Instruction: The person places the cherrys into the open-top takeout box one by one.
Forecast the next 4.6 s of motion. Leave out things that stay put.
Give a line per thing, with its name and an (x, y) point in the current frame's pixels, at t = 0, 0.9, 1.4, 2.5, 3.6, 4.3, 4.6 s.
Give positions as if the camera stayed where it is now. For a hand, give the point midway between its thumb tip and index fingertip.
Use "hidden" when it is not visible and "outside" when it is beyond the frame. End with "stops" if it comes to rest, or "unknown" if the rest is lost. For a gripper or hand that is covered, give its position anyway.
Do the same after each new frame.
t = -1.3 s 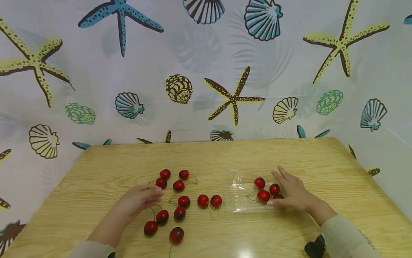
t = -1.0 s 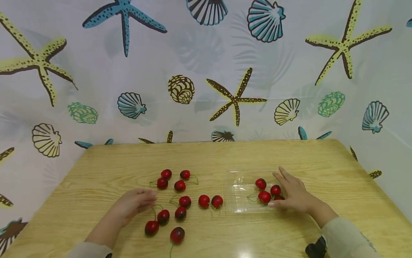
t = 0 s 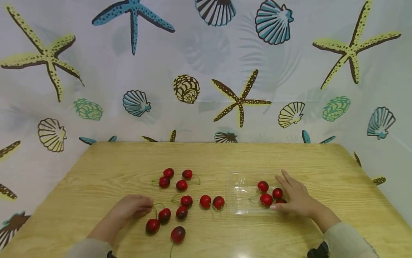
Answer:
pair of red cherries: (158, 221) (159, 221) (159, 220) (191, 195) (236, 191) (252, 194) (255, 196)
left hand: (147, 194) (153, 197) (152, 194) (176, 174) (215, 171) (230, 173) (234, 176)

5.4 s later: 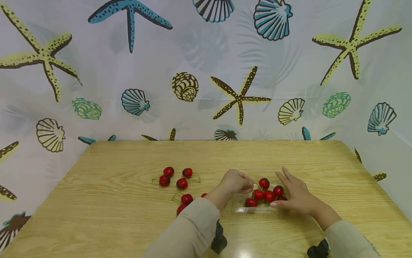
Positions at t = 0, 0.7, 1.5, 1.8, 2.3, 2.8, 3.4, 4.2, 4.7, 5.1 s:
left hand: (237, 178) (237, 173) (230, 172) (216, 171) (193, 170) (172, 172) (155, 174) (150, 176) (151, 172) (150, 169)

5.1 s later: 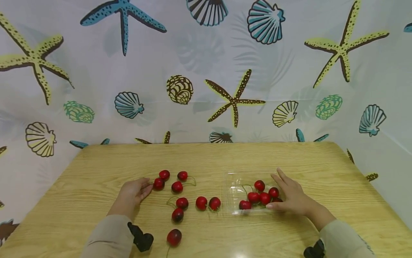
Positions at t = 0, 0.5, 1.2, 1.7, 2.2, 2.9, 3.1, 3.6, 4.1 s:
pair of red cherries: (162, 180) (163, 180) (162, 181) (163, 176) (180, 172) (210, 175) (219, 177) (234, 181) (242, 183)
left hand: (145, 173) (146, 172) (146, 170) (147, 165) (160, 163) (187, 164) (195, 165) (210, 168) (218, 169)

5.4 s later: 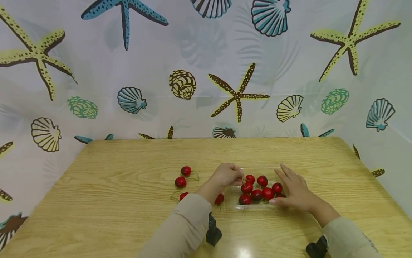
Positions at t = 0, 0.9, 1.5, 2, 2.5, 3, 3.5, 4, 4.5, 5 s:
pair of red cherries: (183, 196) (183, 196) (183, 196) (183, 196) (183, 196) (183, 196) (183, 196) (183, 196) (183, 196) (184, 206)
left hand: (229, 169) (227, 167) (214, 165) (199, 165) (183, 168) (170, 175) (164, 178) (164, 181) (167, 186) (167, 185)

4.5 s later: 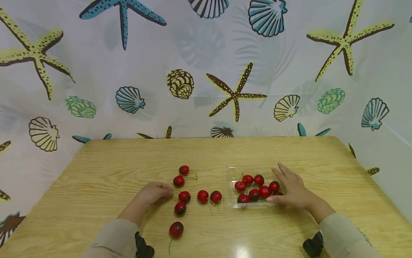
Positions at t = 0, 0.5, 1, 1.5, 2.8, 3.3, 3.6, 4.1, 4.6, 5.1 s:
pair of red cherries: (182, 202) (182, 202) (179, 198) (190, 189) (232, 183) (246, 184) (254, 185) (256, 186) (254, 188) (249, 191)
left hand: (166, 185) (165, 184) (163, 178) (172, 171) (208, 166) (221, 166) (229, 167) (231, 169) (230, 171) (228, 171)

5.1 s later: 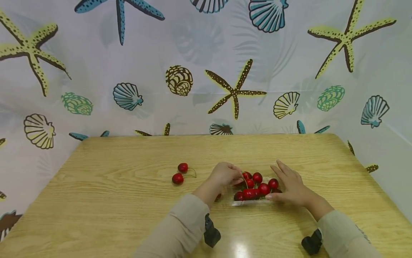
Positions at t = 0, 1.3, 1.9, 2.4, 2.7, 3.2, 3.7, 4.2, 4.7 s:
left hand: (228, 169) (200, 171) (186, 180) (172, 195) (165, 204) (159, 219) (162, 228) (164, 231) (164, 232)

